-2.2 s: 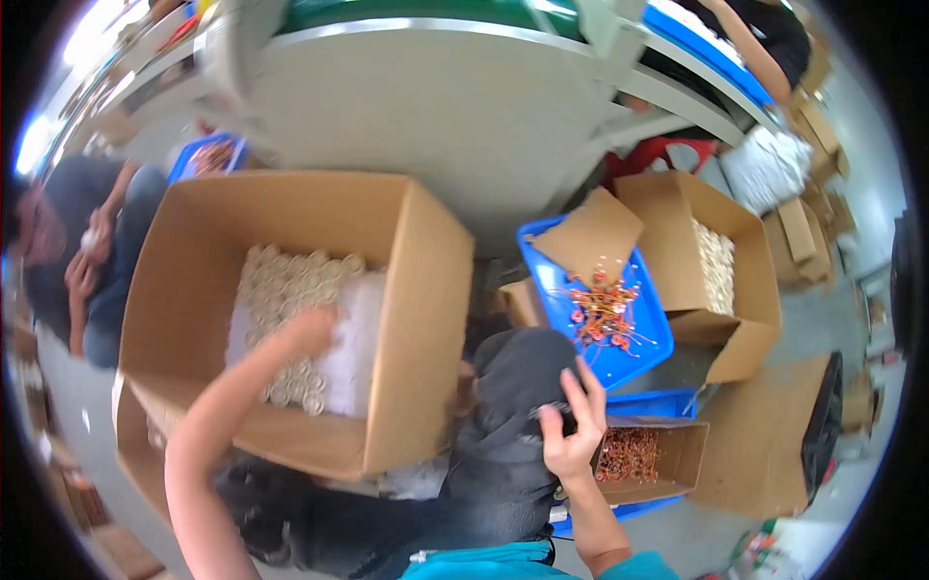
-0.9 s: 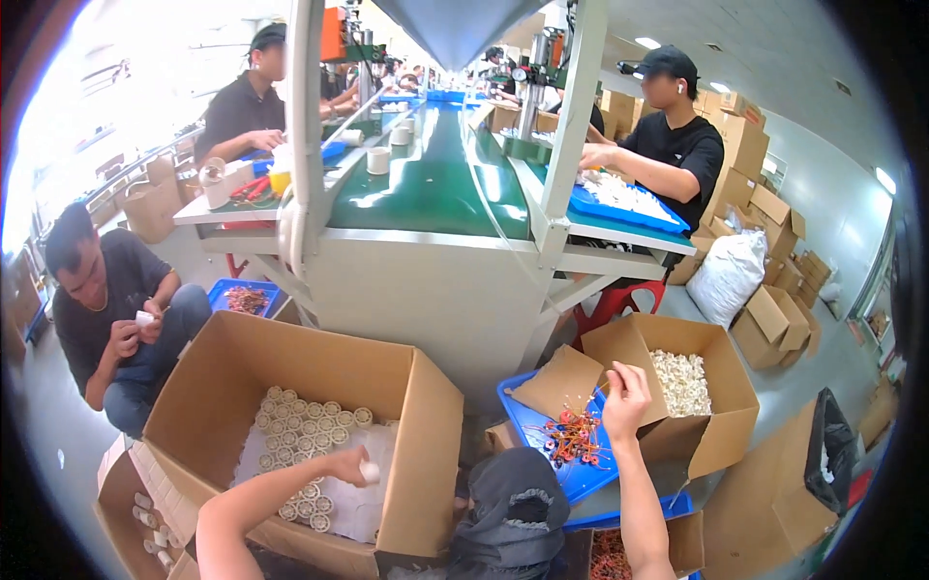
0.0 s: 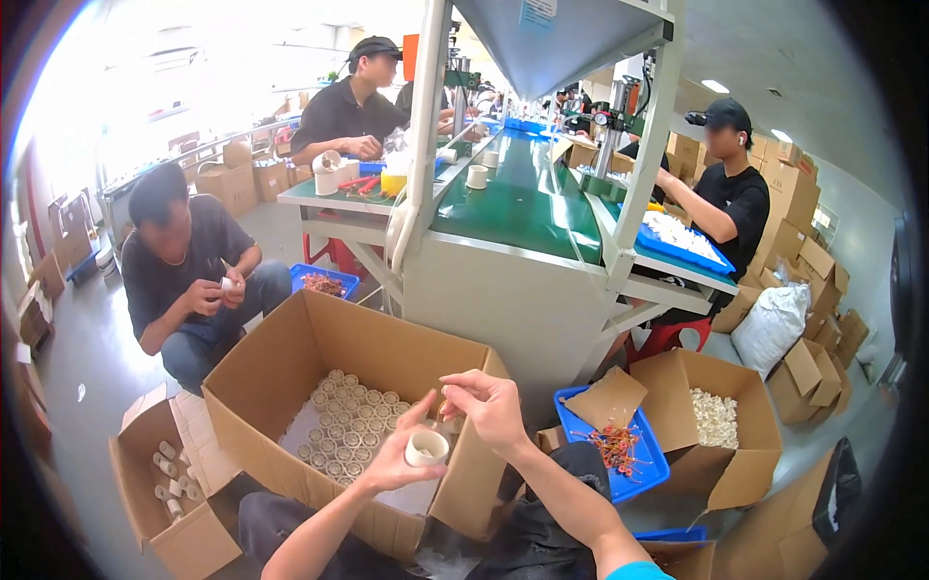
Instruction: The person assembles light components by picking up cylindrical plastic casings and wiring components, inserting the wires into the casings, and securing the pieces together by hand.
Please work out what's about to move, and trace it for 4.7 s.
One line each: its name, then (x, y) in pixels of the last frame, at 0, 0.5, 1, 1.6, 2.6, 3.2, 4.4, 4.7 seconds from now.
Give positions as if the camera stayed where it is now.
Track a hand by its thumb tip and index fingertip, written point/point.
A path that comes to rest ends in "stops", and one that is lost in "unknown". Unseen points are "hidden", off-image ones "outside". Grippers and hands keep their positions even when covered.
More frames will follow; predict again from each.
white cylindrical plastic casing: (425, 449) (416, 445) (412, 451) (427, 466) (406, 448) (368, 414) (386, 409) (385, 415)
orange wire component with red end: (437, 394) (457, 392) (438, 411) (454, 410) (497, 428) hidden (436, 390) (415, 418)
left hand: (444, 473)/(443, 443) (443, 465)/(448, 445) (449, 472)/(443, 443) (454, 488)/(453, 462) (434, 470)/(445, 428) (352, 405)/(405, 383) (407, 429)/(387, 394) (402, 429)/(379, 398)
right hand: (450, 387)/(443, 381) (480, 387)/(479, 380) (447, 417)/(441, 419) (460, 407)/(450, 409) (512, 425)/(510, 424) (475, 420)/(474, 410) (463, 402)/(465, 388) (442, 426)/(442, 412)

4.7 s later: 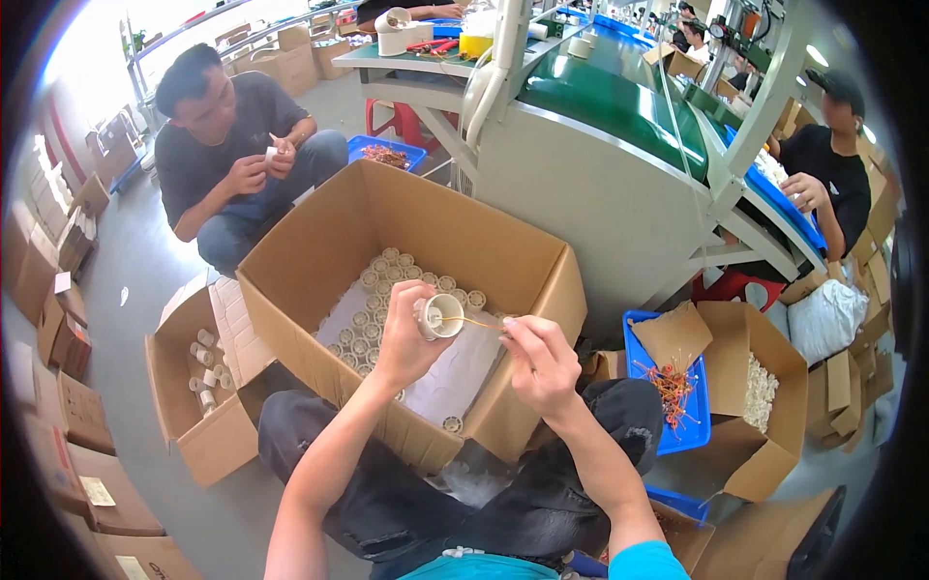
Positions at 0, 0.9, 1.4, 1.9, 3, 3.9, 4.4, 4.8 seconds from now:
white cylindrical plastic casing: (441, 316) (469, 344) (471, 351) (469, 352) hidden (586, 59) stops
white cylindrical plastic casing: (451, 425) (451, 425) (451, 425) (451, 425) (451, 425) (451, 425) (456, 405) (459, 388)
left hand: (457, 329)/(436, 290) (473, 352)/(471, 322) (477, 357)/(476, 327) (472, 356)/(475, 328) (540, 159)/(523, 134) (493, 328)/(495, 307) (424, 432)/(453, 418) (422, 391)/(447, 386)
right hand: (506, 337)/(511, 321) (470, 352)/(473, 336) (469, 358)/(468, 345) (468, 358)/(463, 346) (531, 313)/(536, 288) (537, 303)/(541, 277) (510, 307)/(513, 282) (506, 303)/(508, 279)

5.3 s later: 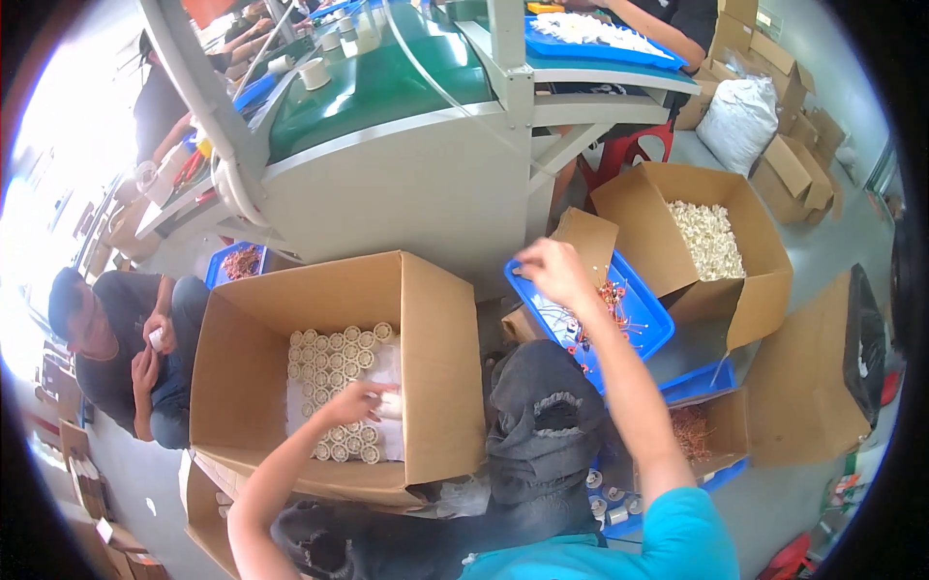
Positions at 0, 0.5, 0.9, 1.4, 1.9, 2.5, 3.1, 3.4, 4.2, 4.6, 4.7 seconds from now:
white cylindrical plastic casing: (389, 406) (343, 419) (350, 433) (346, 446) (324, 446) (300, 453) (308, 437) (306, 441) (330, 442) stops
orange wire component with red end: hidden hidden (626, 261) (642, 260) (531, 300) (360, 384) (346, 422) (348, 419) hidden hidden hidden
left hand: (373, 410)/(388, 399) (343, 414)/(352, 386) (364, 425)/(370, 394) (376, 433)/(379, 406) (379, 443)/(364, 398) (362, 444)/(334, 412) (359, 411)/(320, 398) (361, 415)/(325, 402) (382, 420)/(353, 400) stops
right hand: (521, 276)/(511, 266) (579, 281)/(574, 274) (636, 247)/(634, 238) (648, 261)/(641, 247) (540, 300)/(530, 286) (369, 379)/(356, 368) (370, 408)/(354, 402) (368, 410)/(353, 402) (365, 425)/(352, 417) stops

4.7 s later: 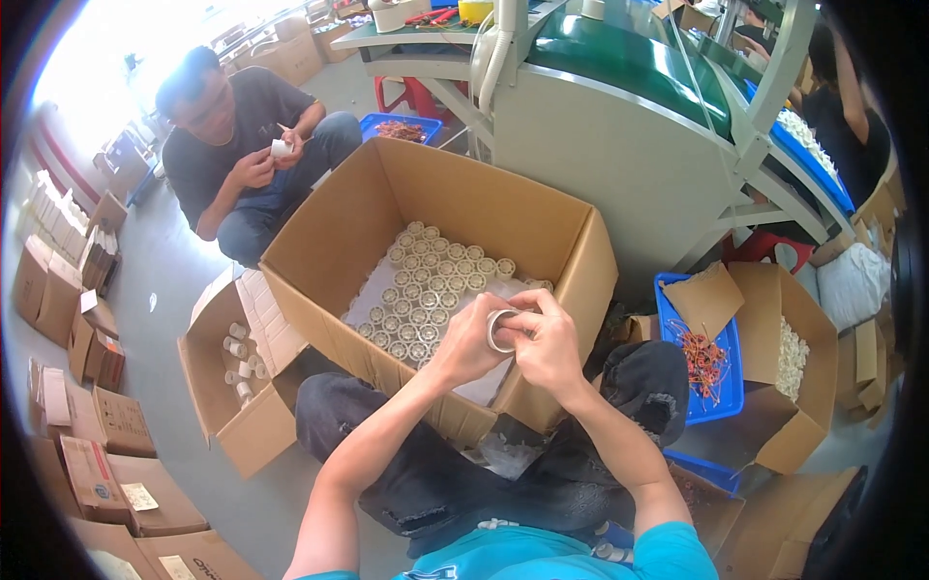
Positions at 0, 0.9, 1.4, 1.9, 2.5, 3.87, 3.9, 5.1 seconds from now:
white cylindrical plastic casing: (501, 331) (523, 179) hidden hidden hidden (568, 13) stops
white cylindrical plastic casing: hidden hidden hidden hidden (504, 314) (513, 314) (507, 314) (472, 298)
orange wire component with red end: hidden hidden hidden hidden hidden (603, 292) (569, 282) (504, 319)
left hand: (518, 341)/(505, 308) (541, 208)/(531, 151) (580, 33)/(564, 16) (453, 361)/(460, 340) (500, 315)/(498, 314) (540, 336)/(530, 289) (537, 337)/(528, 289) (498, 308)/(478, 272)
right hand: (505, 334)/(499, 321) (551, 290)/(553, 267) (552, 307)/(554, 281) (577, 298)/(580, 272) (647, 271)/(651, 250) (647, 280)/(643, 267) (607, 285)/(601, 272) (532, 329)/(526, 315)

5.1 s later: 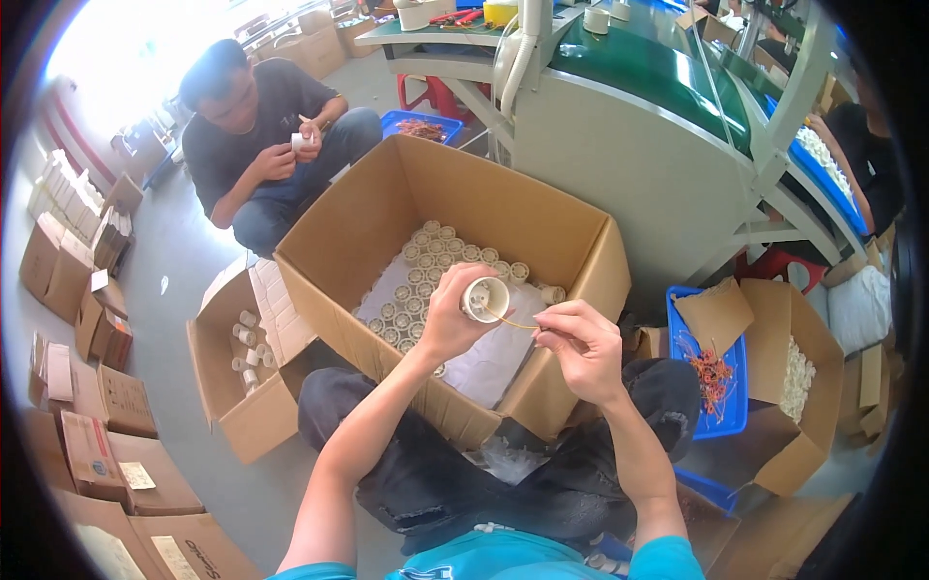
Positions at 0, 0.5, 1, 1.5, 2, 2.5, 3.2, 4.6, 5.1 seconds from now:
white cylindrical plastic casing: (485, 300) (513, 324) (516, 336) (517, 333) (532, 333) (515, 341) (521, 333) hidden (607, 28)
left hand: (510, 312)/(493, 275) (525, 335)/(522, 300) (528, 347)/(530, 311) (529, 342)/(530, 308) (528, 342)/(534, 309) (523, 352)/(526, 317) (535, 347)/(539, 312) (534, 305)/(544, 289) (544, 304)/(551, 294)
right hand: (543, 335)/(538, 321) (525, 336)/(522, 321) (521, 342)/(518, 328) (520, 337)/(516, 323) (529, 338)/(523, 322) (513, 341)/(510, 326) (536, 336)/(527, 319) (648, 304)/(656, 279) (619, 298)/(627, 272)

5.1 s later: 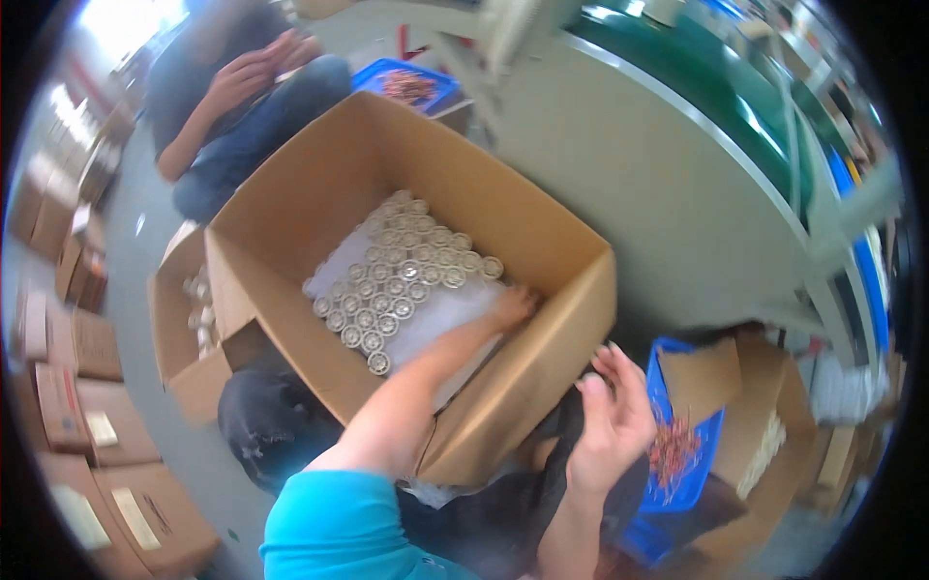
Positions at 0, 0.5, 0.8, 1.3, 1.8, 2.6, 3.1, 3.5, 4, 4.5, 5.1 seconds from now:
white cylindrical plastic casing: hidden (458, 285) (433, 359) (461, 361) (438, 372) (414, 338) (419, 348) (421, 347) (417, 347) (444, 373) (442, 378)
orange wire component with red end: hidden hidden (680, 394) (715, 408) (491, 353) (453, 375) (441, 387) (435, 386) (429, 391) hidden hidden
left hand: (514, 306)/(524, 296) (449, 306)/(446, 272) (445, 401)/(459, 348) (468, 387)/(479, 345) (457, 419)/(480, 357) (439, 351)/(417, 315) (439, 356)/(423, 324) (433, 352)/(423, 323) (433, 354)/(421, 324) (453, 377)/(455, 353) (459, 381)/(457, 356)
right hand: (583, 379)/(603, 347) (689, 390)/(701, 368) (683, 398)/(690, 392) (735, 397)/(745, 391) (522, 363)/(514, 338) (511, 397)/(515, 390) (474, 406)/(468, 398) (476, 410)/(465, 398) (468, 414)/(459, 402) (443, 389)/(442, 371) (444, 391)/(443, 376)

